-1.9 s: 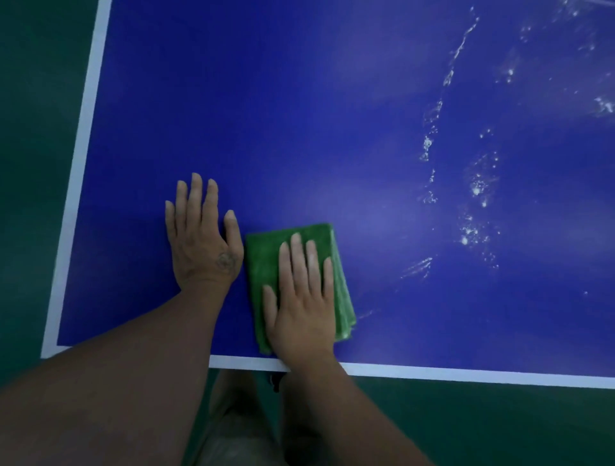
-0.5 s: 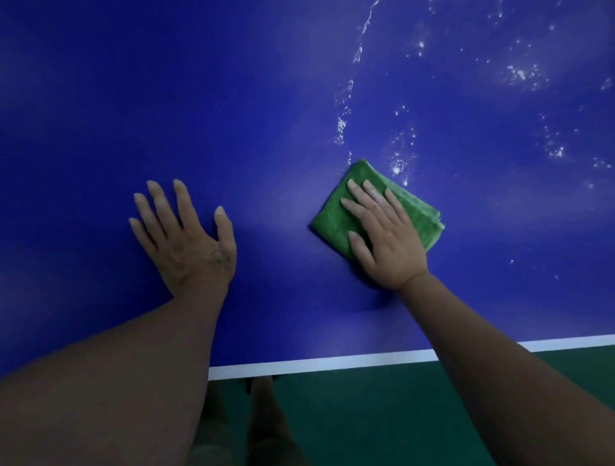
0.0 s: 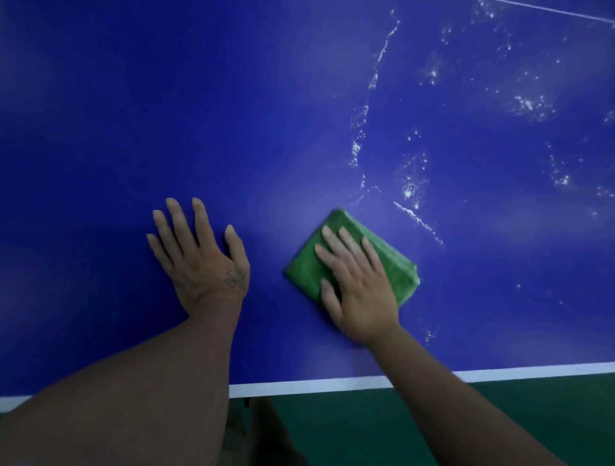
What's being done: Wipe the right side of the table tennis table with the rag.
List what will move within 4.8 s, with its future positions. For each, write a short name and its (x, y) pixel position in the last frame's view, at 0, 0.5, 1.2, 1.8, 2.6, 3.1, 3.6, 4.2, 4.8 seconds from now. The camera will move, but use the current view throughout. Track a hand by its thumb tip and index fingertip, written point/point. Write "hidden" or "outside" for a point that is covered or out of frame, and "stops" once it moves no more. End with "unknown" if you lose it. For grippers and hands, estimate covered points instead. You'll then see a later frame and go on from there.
folded green rag: (352, 266) (347, 228) (327, 136) (356, 66) (416, 25) (435, 39) (351, 105) (410, 47) (423, 42)
left hand: (224, 227)/(186, 202) (224, 229)/(185, 202) (225, 226)/(188, 204) (253, 94)/(233, 66) stops
right hand: (324, 278)/(319, 245) (321, 226)/(329, 192) (300, 122)/(323, 92) (339, 46)/(365, 20) (407, 1)/outside (423, 27)/(445, 2) (331, 104)/(342, 67) (398, 32)/(424, 13) (413, 25)/(442, 11)

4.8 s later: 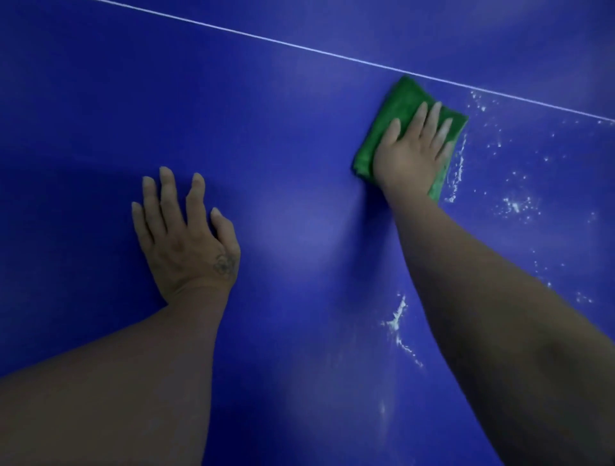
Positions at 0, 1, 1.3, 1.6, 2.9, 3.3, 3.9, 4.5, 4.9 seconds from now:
folded green rag: (409, 139) (339, 302) (385, 322) (393, 276) outside (392, 276) (389, 385) (386, 302) (438, 207)
left hand: (209, 208)/(184, 174) (209, 212)/(184, 175) (209, 212)/(185, 176) (211, 217)/(185, 177) (274, 408)/(259, 370) (272, 405)/(260, 369) (271, 407)/(254, 364) (317, 276)/(308, 234) (346, 199)/(340, 161)
right hand: (400, 124)/(432, 109) (319, 289)/(343, 253) (364, 318)/(376, 277) (372, 268)/(393, 232) outside/(378, 430) (372, 284)/(368, 235) (355, 377)/(374, 333) (356, 295)/(378, 257) (416, 192)/(441, 165)

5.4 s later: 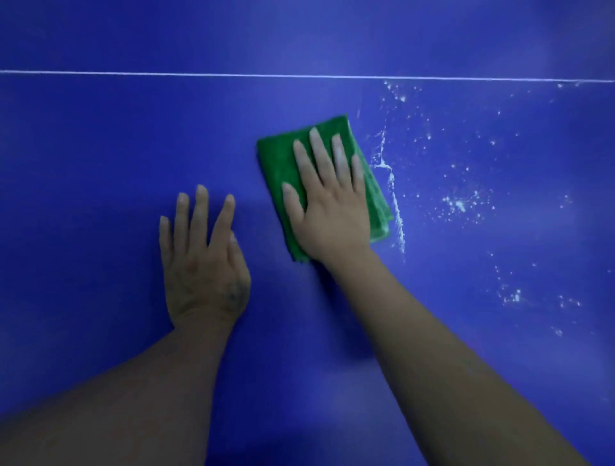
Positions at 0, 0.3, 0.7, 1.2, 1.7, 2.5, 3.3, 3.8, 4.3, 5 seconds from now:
folded green rag: (323, 186) (371, 141) (333, 127) (386, 143) (439, 156) (449, 164) (439, 222) (410, 332) (424, 125) (435, 348)
left hand: (225, 233)/(219, 193) (224, 232)/(217, 193) (226, 232)/(218, 194) (227, 233)/(219, 193) (227, 233)/(218, 194) (227, 235)/(219, 197) (245, 271)/(220, 233) (274, 329)/(244, 293) (273, 327)/(245, 292) (275, 332)/(245, 295)
right hand: (291, 181)/(307, 142) (340, 130)/(368, 95) (296, 115)/(327, 77) (361, 115)/(400, 88) (415, 134)/(447, 108) (423, 148)/(448, 119) (409, 208)/(431, 172) (371, 339)/(368, 293) (396, 111)/(414, 79) (395, 349)/(397, 303)

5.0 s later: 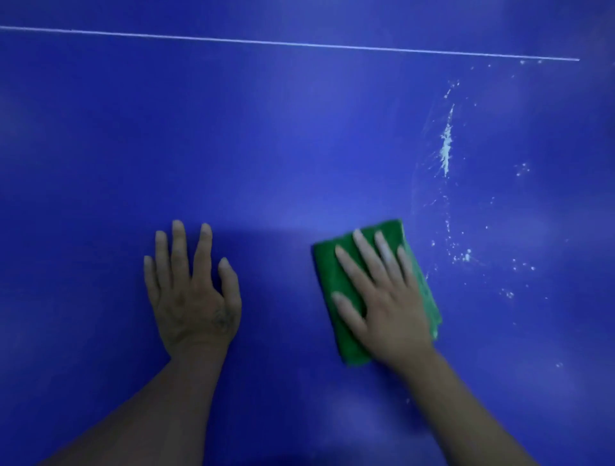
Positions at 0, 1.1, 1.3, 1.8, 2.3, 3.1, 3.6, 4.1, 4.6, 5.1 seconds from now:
folded green rag: (375, 290) (380, 305) (378, 254) (339, 382) (369, 252) (400, 368) (494, 393) outside (535, 422) (575, 429)
left hand: (218, 261)/(194, 226) (238, 416)/(214, 376) (236, 415)/(212, 377) (234, 416)/(212, 376) (233, 413)/(211, 376) (236, 430)/(216, 390) (336, 432)/(299, 405) (340, 431)/(302, 408) (341, 437)/(303, 411) (384, 397)/(335, 388)
right hand: (337, 291)/(342, 248) (341, 302)/(350, 255) (342, 247)/(358, 205) (300, 374)/(317, 328) (336, 239)/(365, 204) (364, 373)/(368, 322) (462, 407)/(442, 366) outside/(453, 445) (507, 428)/(483, 387) (546, 444)/(526, 400)

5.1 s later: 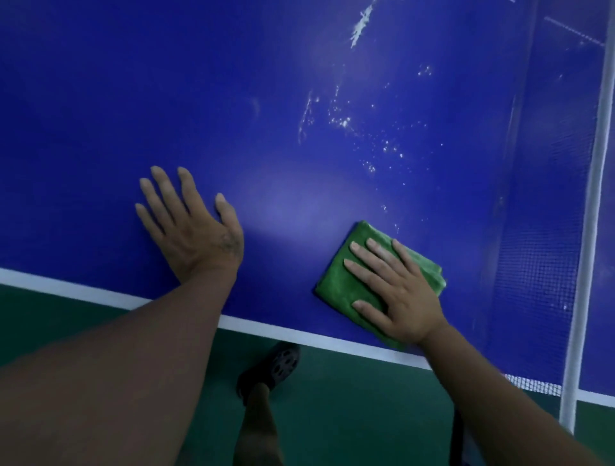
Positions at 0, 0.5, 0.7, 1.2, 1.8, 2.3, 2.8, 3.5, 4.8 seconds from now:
folded green rag: (380, 283) (376, 260) (360, 266) (365, 165) (303, 154) (266, 176) (307, 73) (330, 60) outside
left hand: (215, 195)/(171, 171) (214, 194)/(171, 170) (213, 196)/(170, 170) (204, 195)/(172, 171) (196, 201)/(172, 173) (196, 201)/(172, 172) (199, 201)/(174, 172) (226, 71)/(203, 34) (223, 6)/outside
right hand: (354, 294)/(350, 253) (349, 272)/(349, 229) (333, 282)/(327, 239) (337, 169)/(338, 130) (272, 162)/(269, 120) (227, 180)/(229, 141) (269, 59)/(283, 27) (299, 49)/(309, 16) outside

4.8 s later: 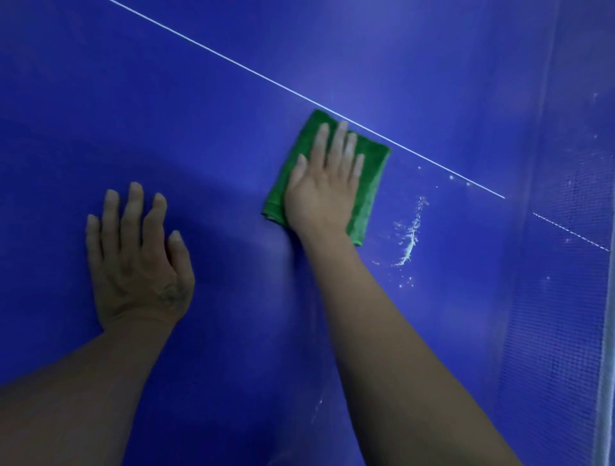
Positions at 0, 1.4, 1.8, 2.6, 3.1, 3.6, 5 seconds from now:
folded green rag: (327, 178) (403, 228) (329, 276) (348, 327) (269, 425) (322, 345) outside
left hand: (170, 233)/(146, 195) (170, 233)/(147, 199) (169, 233)/(145, 198) (169, 237)/(145, 196) (166, 284)/(140, 239) (171, 409)/(141, 366) outside/(187, 437)
right hand: (307, 158)/(335, 127) (394, 198)/(429, 186) (296, 264)/(317, 225) (315, 316)/(340, 273) (233, 409)/(264, 359) (292, 349)/(300, 298) outside

